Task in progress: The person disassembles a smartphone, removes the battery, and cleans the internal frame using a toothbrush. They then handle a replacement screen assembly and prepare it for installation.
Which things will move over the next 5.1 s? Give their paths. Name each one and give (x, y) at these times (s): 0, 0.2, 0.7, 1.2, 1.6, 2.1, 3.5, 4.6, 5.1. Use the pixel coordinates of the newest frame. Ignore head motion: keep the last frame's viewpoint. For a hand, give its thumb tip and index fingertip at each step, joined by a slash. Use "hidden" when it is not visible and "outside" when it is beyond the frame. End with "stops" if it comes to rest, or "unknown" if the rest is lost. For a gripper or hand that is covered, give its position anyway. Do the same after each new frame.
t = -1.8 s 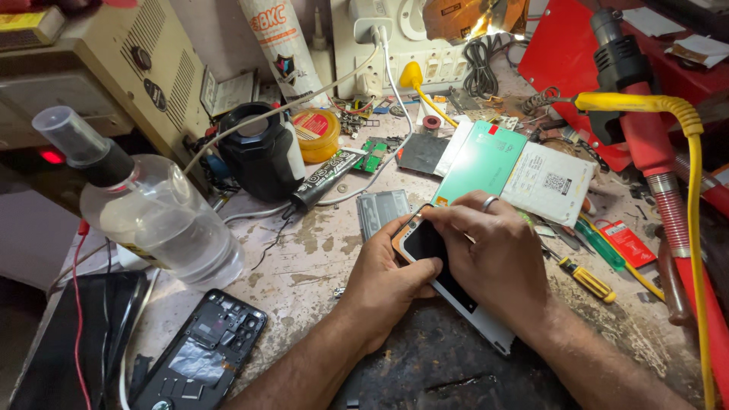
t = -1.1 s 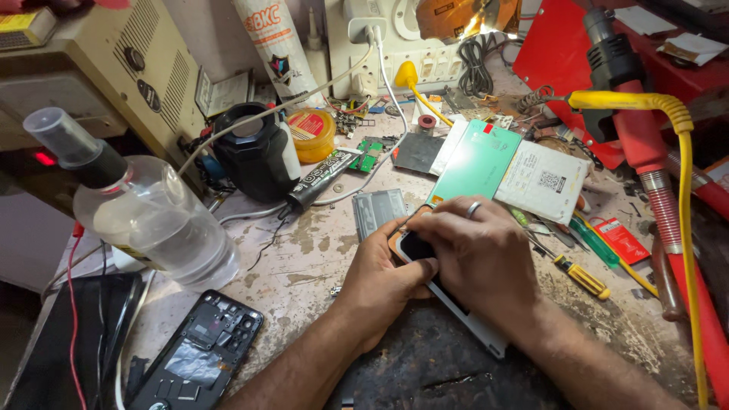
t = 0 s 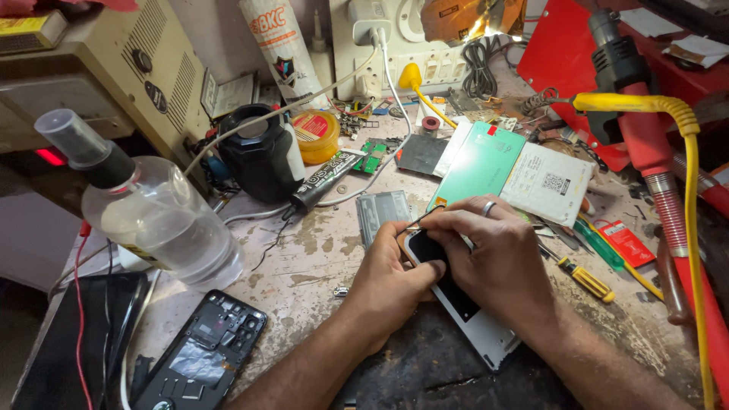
smartphone frame with black panel: (459, 296) (460, 294) (462, 301) (460, 303) (462, 303) (468, 308) (447, 313) (445, 299) (428, 287)
metal tweezers: hidden hidden hidden hidden (532, 219) (537, 219) (546, 224) hidden hidden
left hand: (441, 265)/(424, 231) (446, 263)/(446, 240) (443, 266)/(447, 244) (444, 265)/(445, 246) (441, 265)/(444, 241) (448, 271)/(450, 248) (444, 272)/(450, 255) (434, 238)/(451, 209) (385, 208)/(424, 182)
right hand: (435, 232)/(427, 221) (443, 226)/(434, 215) (435, 243)/(419, 233) (441, 238)/(423, 226) (445, 245)/(421, 228) (446, 255)/(422, 236) (451, 234)/(438, 223) (452, 224)/(437, 212) (441, 225)/(427, 210)

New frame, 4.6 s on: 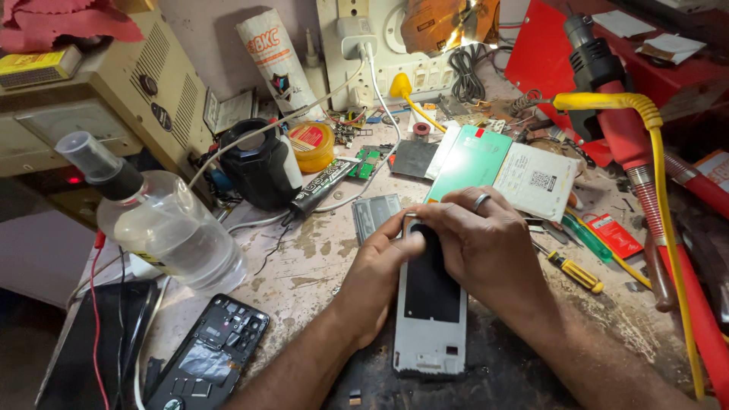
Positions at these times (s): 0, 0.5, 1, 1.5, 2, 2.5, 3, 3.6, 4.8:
smartphone frame with black panel: (433, 293) (418, 282) (406, 282) (401, 281) (385, 269) (384, 265) (385, 267) (387, 269) (386, 273)
metal tweezers: hidden hidden (501, 241) (495, 247) (476, 284) (459, 288) (461, 274) (469, 256) (555, 349)
left hand: (420, 235)/(437, 207) (373, 209)/(410, 183) (330, 201)/(405, 187) (324, 201)/(405, 194) (328, 199)/(381, 191) (353, 202)/(379, 192) (350, 200)/(381, 194) (356, 198)/(386, 190) (344, 206)/(374, 196)
right hand: (436, 220)/(421, 210) (425, 222)/(411, 208) (410, 248)/(395, 239) (408, 260)/(388, 252) (382, 303)/(367, 293) (391, 331)/(368, 322) (411, 352)/(372, 337) (430, 344)/(394, 339) (455, 353)/(435, 330)

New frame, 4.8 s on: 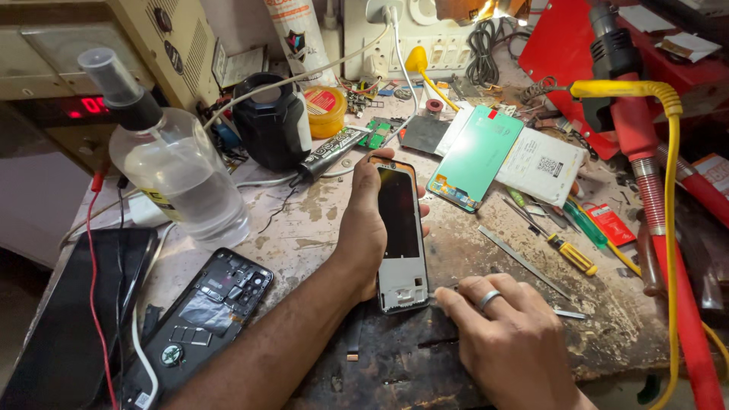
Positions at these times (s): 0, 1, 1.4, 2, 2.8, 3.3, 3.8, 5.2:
smartphone frame with black panel: (400, 233) (417, 231) (457, 212) (463, 238) (454, 214) (454, 208) (452, 213) (459, 227)
metal tweezers: (563, 313) (567, 298) (569, 292) (567, 172) hidden hidden hidden hidden
left hand: (365, 162)/(393, 157) (378, 167)/(376, 159) (321, 149)/(444, 138) (414, 191)/(472, 179) (378, 180)/(450, 181) (394, 182)/(449, 175) (403, 187)/(449, 172) (433, 241)/(461, 194)
right hand: (462, 314)/(445, 290) (496, 288)/(496, 258) (539, 224)/(523, 208) (523, 176)/(516, 153) (421, 251)/(417, 234) (420, 249)/(416, 236) (436, 227)/(436, 218) (477, 199)/(476, 193)

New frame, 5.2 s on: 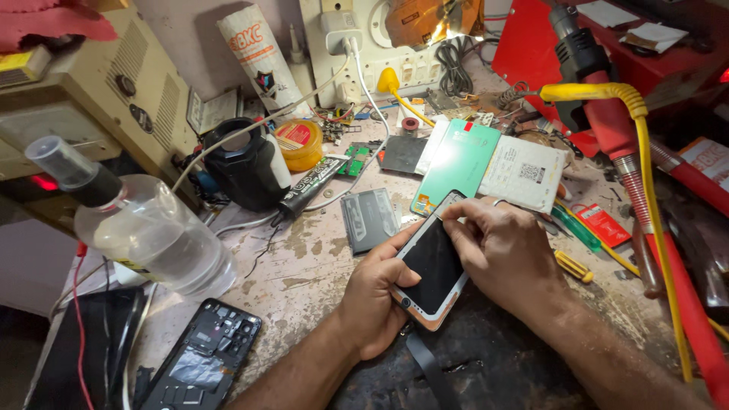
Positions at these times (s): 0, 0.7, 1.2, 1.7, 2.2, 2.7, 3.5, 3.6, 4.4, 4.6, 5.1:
smartphone frame with black panel: (439, 260) (450, 259) (440, 253) (442, 256) (448, 257) (446, 250) (431, 252) (430, 253) (417, 288) (416, 289) (426, 306)
metal tweezers: hidden hidden hidden hidden hidden hidden (528, 246) (533, 245) (565, 285) (564, 302) (606, 295)
left hand: (412, 278)/(437, 224) (418, 281)/(441, 224) (412, 277)/(427, 219) (414, 280)/(444, 222) (421, 285)/(445, 216) (413, 282)/(437, 214) (377, 241)/(413, 215) (374, 235)/(410, 217) (392, 267)/(380, 238) (393, 267)/(374, 237) (399, 285)/(384, 251)
right hand: (453, 228)/(451, 221) (475, 198)/(475, 197) (437, 240)/(436, 231) (449, 222)/(446, 215) (475, 194)/(476, 195) (473, 186)/(471, 184) (498, 205)/(485, 195) (497, 215)/(485, 200) (538, 260)/(540, 233) (567, 258)/(535, 241) (529, 276)/(507, 276)

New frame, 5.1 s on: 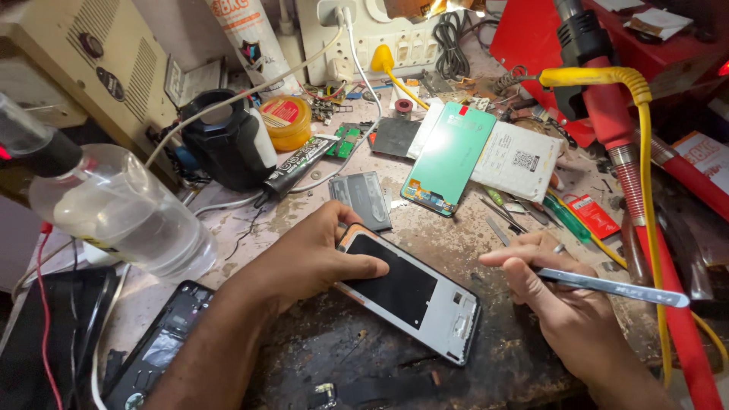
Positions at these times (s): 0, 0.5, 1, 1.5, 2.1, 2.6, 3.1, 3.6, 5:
smartphone frame with black panel: (408, 292) (387, 275) (386, 267) stops
metal tweezers: (592, 284) (540, 248) (527, 264) (523, 272) (514, 260) (518, 259) (524, 273) stops
left hand: (381, 270)/(367, 234) (367, 234)/(349, 206) (366, 229)/(344, 200) (365, 227)/(344, 198) (366, 222)/(345, 196) (373, 224)/(350, 193) stops
right hand: (515, 263)/(493, 262) (489, 286)/(497, 252) (482, 293)/(487, 266) (477, 283)/(489, 270) (474, 281)/(483, 266) (474, 277)/(491, 258) (481, 289)/(492, 271) (478, 290)/(490, 274) (479, 294)/(491, 278)

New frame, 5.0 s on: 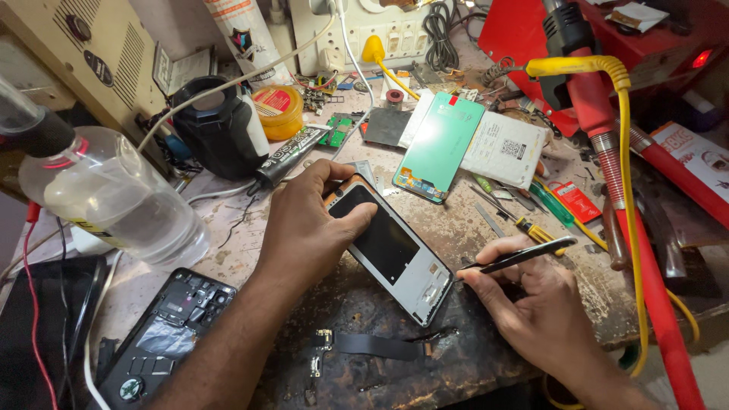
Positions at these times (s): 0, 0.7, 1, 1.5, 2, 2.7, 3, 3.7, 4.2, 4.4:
smartphone frame with black panel: (390, 248) (388, 249) (388, 251) (383, 235) (375, 210) (366, 219) (360, 218) (352, 229) (352, 236) (347, 240)
metal tweezers: (518, 256) (497, 237) (446, 194) (457, 135) (458, 249) (456, 252) (456, 252) (456, 252) (456, 252) hidden
orange toothbrush: hidden hidden hidden hidden hidden (539, 142) (534, 124) (442, 202) (386, 189) (380, 208)
flat white box with QR code: (503, 149) (503, 149) (503, 149) (503, 149) (503, 149) (503, 149) (487, 151) (470, 177) stops
left hand: (372, 208)/(350, 177) (366, 209)/(347, 185) (366, 212)/(345, 185) (370, 197)/(341, 157) (352, 164)/(356, 144) (298, 144)/(339, 144) (295, 145)/(338, 143) (230, 146)/(332, 146) (204, 153)/(323, 148) (198, 157)/(328, 150)
right hand: (474, 275)/(485, 259) (456, 253)/(467, 240) (410, 217)/(418, 203) (432, 183)/(448, 128) (467, 256)/(475, 247) (546, 139)/(554, 121) (554, 160)/(556, 143) (501, 252)/(476, 225) (417, 222)/(417, 192) (407, 249)/(405, 211)

